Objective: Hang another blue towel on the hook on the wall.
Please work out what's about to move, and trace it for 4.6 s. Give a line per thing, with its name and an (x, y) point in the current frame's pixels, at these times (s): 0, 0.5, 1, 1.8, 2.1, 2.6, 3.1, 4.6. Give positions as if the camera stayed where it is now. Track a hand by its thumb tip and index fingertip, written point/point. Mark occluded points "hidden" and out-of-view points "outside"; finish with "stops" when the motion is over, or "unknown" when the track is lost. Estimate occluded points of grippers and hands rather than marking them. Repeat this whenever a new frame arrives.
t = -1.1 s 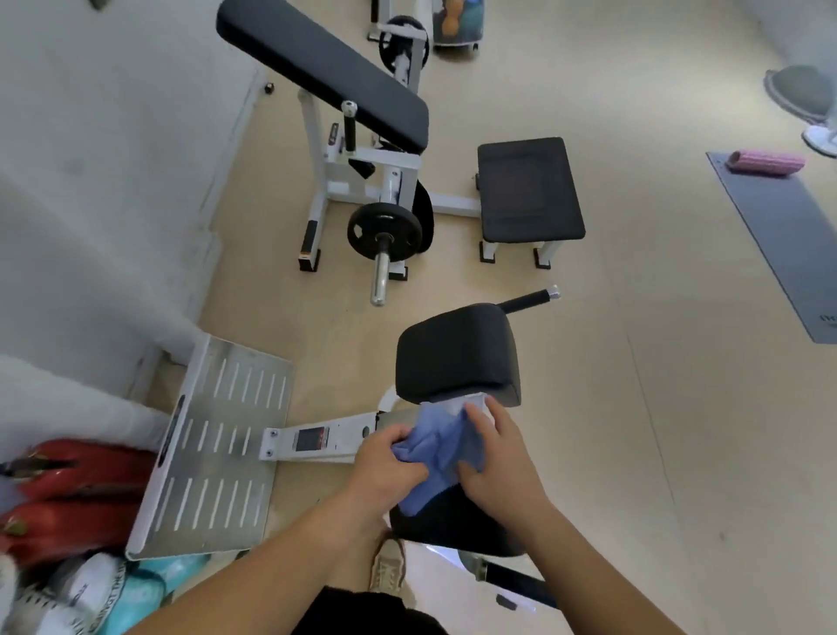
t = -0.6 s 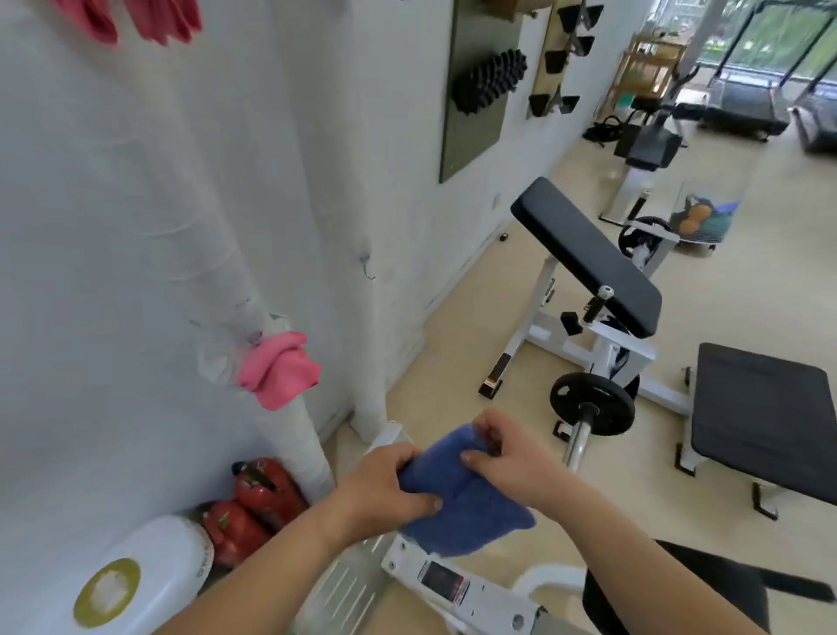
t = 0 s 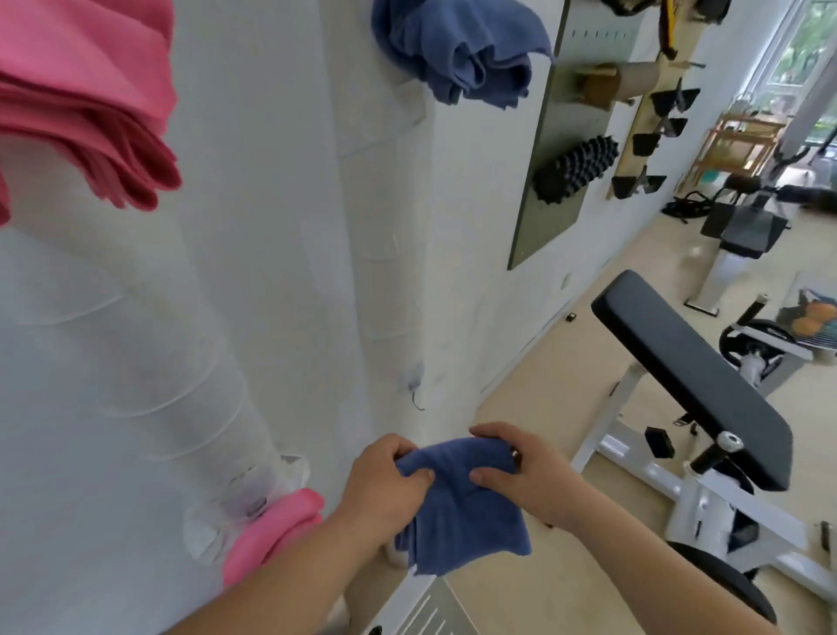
blue towel: (460, 505) (433, 405) (425, 422) (426, 411) (426, 416) (429, 419) (425, 411) (417, 413)
left hand: (423, 467)/(422, 463) (397, 391)/(399, 385) (403, 402)/(403, 398) (411, 425)/(403, 405) (417, 476)/(405, 437) (429, 467)/(415, 423) (423, 427)/(421, 404) (384, 418)/(384, 402)
right hand: (476, 474)/(471, 434) (453, 379)/(439, 372) (447, 397)/(446, 398) (433, 428)/(425, 403) (432, 419)/(422, 398) (437, 427)/(428, 390) (436, 425)/(427, 405) (438, 387)/(430, 400)

